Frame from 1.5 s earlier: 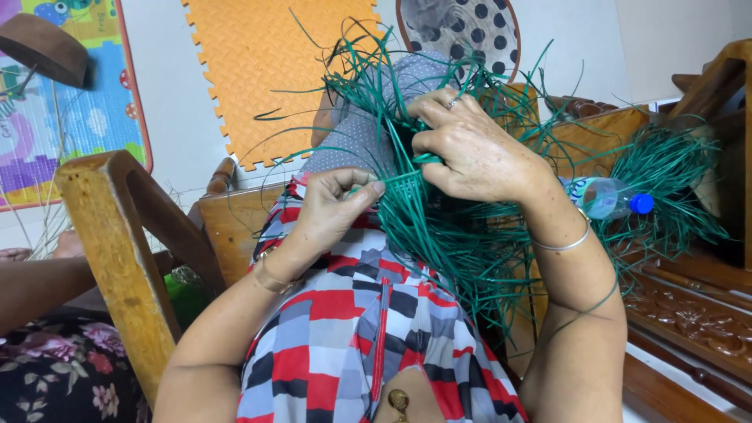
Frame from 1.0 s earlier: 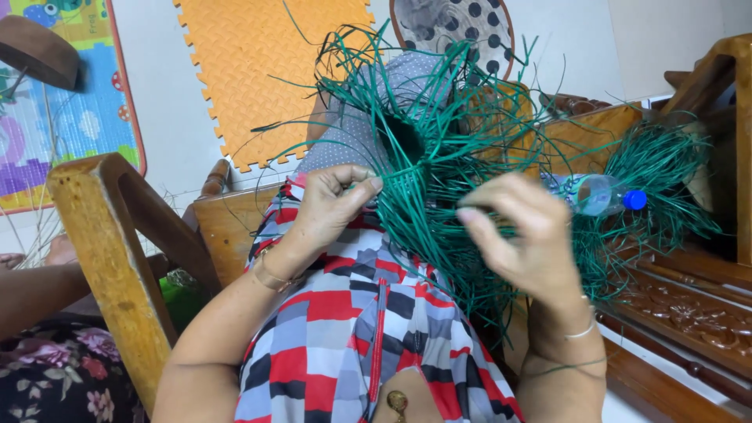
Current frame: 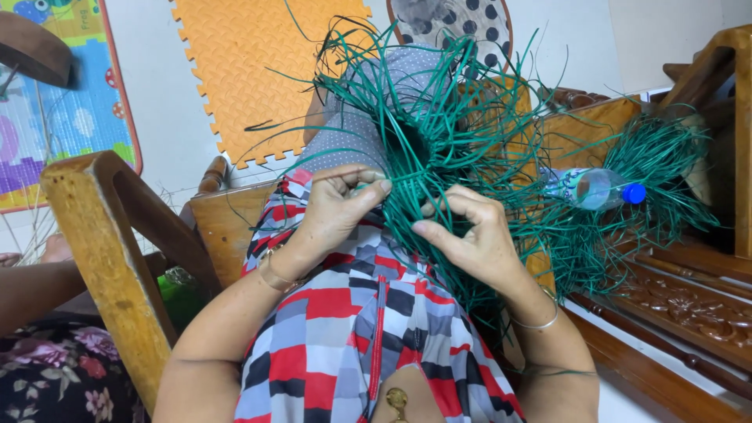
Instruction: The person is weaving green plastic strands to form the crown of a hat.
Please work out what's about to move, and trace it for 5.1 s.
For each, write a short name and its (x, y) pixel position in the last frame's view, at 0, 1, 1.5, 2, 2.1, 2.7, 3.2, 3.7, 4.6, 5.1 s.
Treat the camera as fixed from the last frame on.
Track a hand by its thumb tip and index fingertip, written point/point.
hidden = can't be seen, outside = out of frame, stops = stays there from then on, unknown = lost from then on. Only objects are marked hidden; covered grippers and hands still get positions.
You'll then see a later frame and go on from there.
partly woven green hat crown with loose strands: (428, 176) (430, 170) (431, 169) (422, 168) (421, 170) (417, 171) stops
left hand: (387, 187)/(384, 180) (398, 190)/(396, 181) (398, 193)/(401, 192) (381, 191)/(382, 185) (378, 192)/(381, 188) (386, 186)/(383, 178) (386, 187)/(386, 183) (375, 187)/(381, 189) (383, 184)/(387, 193) (381, 187)/(384, 187)
right hand: (416, 223)/(425, 218) (410, 205)/(420, 207) (424, 203)/(433, 211) (721, 382)/(731, 403) (712, 308)/(704, 328) (409, 187)/(398, 158) (384, 182)/(386, 175) (379, 174)/(379, 175) (387, 193)/(388, 195) (388, 185)/(388, 181)

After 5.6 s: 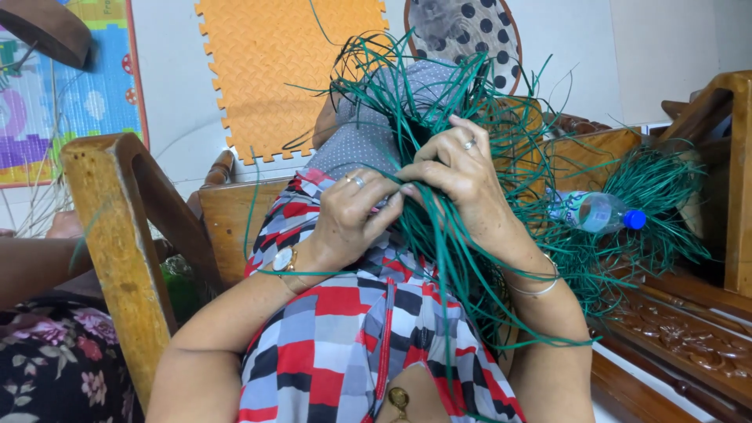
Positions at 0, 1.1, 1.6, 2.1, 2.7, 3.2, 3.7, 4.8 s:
partly woven green hat crown with loose strands: (432, 174) (432, 176) (433, 175) (435, 172) (437, 173) (437, 173) (439, 174) (448, 174)
left hand: (403, 189)/(399, 191) (409, 193)/(408, 190) (410, 181)/(412, 185) (406, 178)/(413, 186) (415, 186)/(418, 186) (415, 189)/(418, 190) (422, 188)/(421, 188) (425, 195)/(422, 192)
right hand: (401, 182)/(404, 176) (408, 168)/(409, 173) (419, 171)/(418, 167) (418, 200)/(421, 195) (424, 178)/(424, 160) (432, 198)/(426, 196) (427, 175)/(425, 165) (437, 180)/(436, 173)

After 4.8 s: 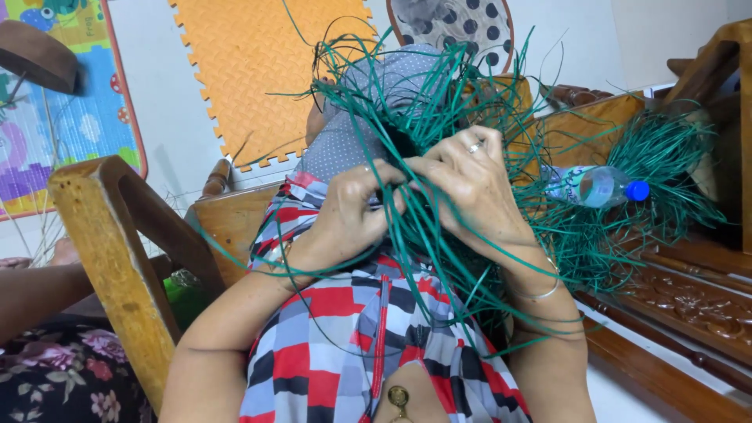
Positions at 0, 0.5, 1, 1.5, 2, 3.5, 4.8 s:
left hand: (405, 190)/(403, 187) (410, 190)/(408, 185) (408, 187)/(411, 186) (406, 187)/(406, 188) (410, 193)/(407, 190) (408, 177)/(400, 190) (408, 174)/(402, 186)
right hand: (414, 174)/(411, 167) (426, 187)/(418, 191) (415, 175)/(409, 166) (424, 204)/(413, 199) (413, 166)/(408, 168) (424, 211)/(425, 211) (431, 164)/(434, 171)

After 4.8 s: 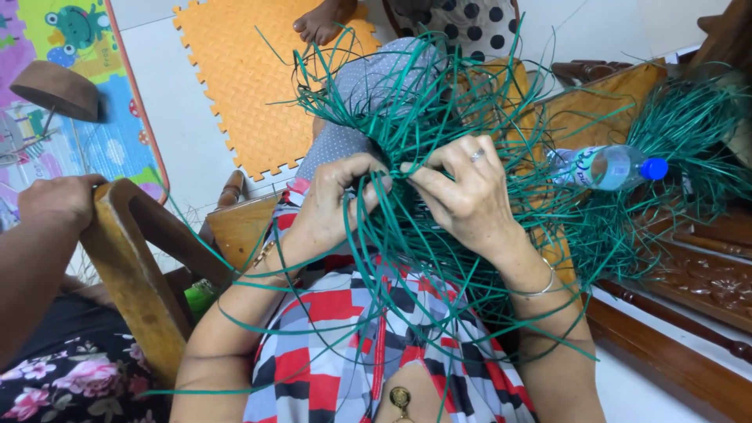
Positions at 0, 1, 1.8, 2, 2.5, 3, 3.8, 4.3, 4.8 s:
partly woven green hat crown with loose strands: (416, 167) (413, 166) (406, 167) (404, 167) (411, 168) (417, 168) (403, 175) (422, 179) (428, 188)
left hand: (388, 180)/(385, 192) (381, 179)/(386, 191) (412, 169)/(404, 174) (409, 161)/(402, 167) (402, 154)/(388, 171) (417, 159)/(407, 173) (394, 164)/(390, 184) (423, 175)/(426, 193) (297, 34)/(316, 42)
right hand: (410, 167)/(414, 174) (411, 173)/(418, 181) (363, 211)/(368, 210) (374, 214)/(374, 216) outside unknown

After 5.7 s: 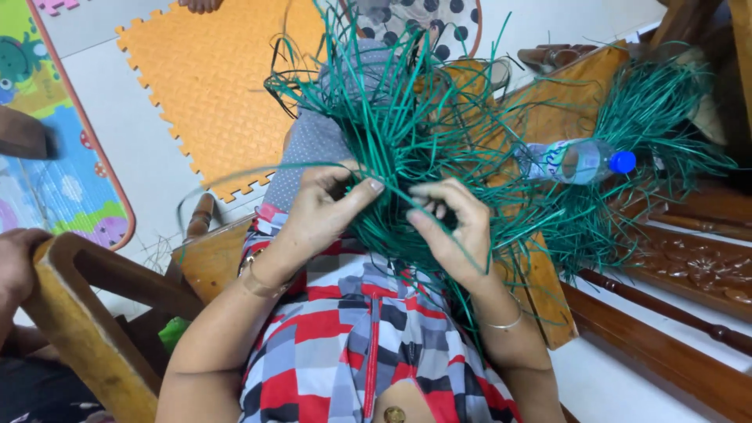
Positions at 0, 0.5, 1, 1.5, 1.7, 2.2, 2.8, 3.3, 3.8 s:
partly woven green hat crown with loose strands: (395, 176) (395, 182) (391, 172) (376, 167) (366, 173) (359, 176) (354, 175) (368, 171) (387, 164)
left hand: (376, 186)/(375, 195) (396, 195)/(395, 198) (393, 178)/(393, 183) (360, 181)/(371, 179) (347, 178)/(353, 180) (309, 228)/(279, 232) (323, 201)/(318, 203) (282, 201)/(274, 202) (183, 215)/(182, 206)
right hand: (405, 215)/(412, 199) (395, 211)/(405, 211) (313, 269)/(307, 260) (307, 258)/(301, 248) (392, 154)/(403, 149) (364, 175)/(345, 153) (349, 184)/(352, 175) (363, 165)/(368, 161) (384, 161)/(386, 158)

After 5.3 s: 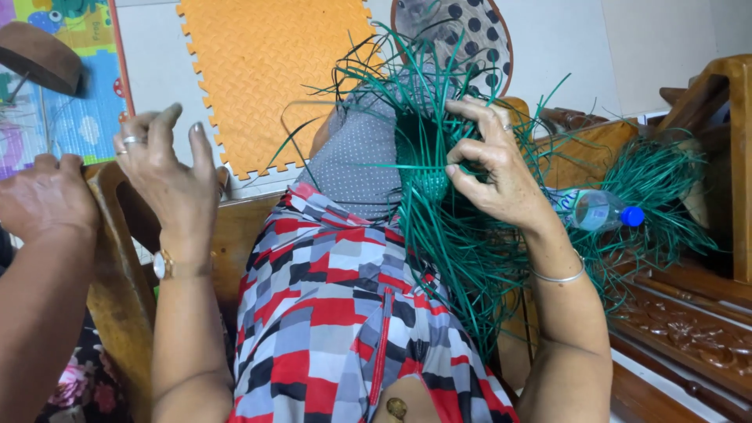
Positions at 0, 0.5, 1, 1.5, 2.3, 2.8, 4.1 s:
left hand: (197, 136)/(185, 117) (388, 176)/(391, 188) (388, 189)/(391, 197) (409, 201)/(410, 200) (401, 187)/(405, 195) (406, 184)/(412, 190) (417, 191)/(422, 197)
right hand: (450, 176)/(455, 173) (432, 168)/(437, 168) (472, 190)/(477, 164) (429, 232)/(436, 236) outside (466, 186)/(490, 172) (432, 183)/(428, 175)

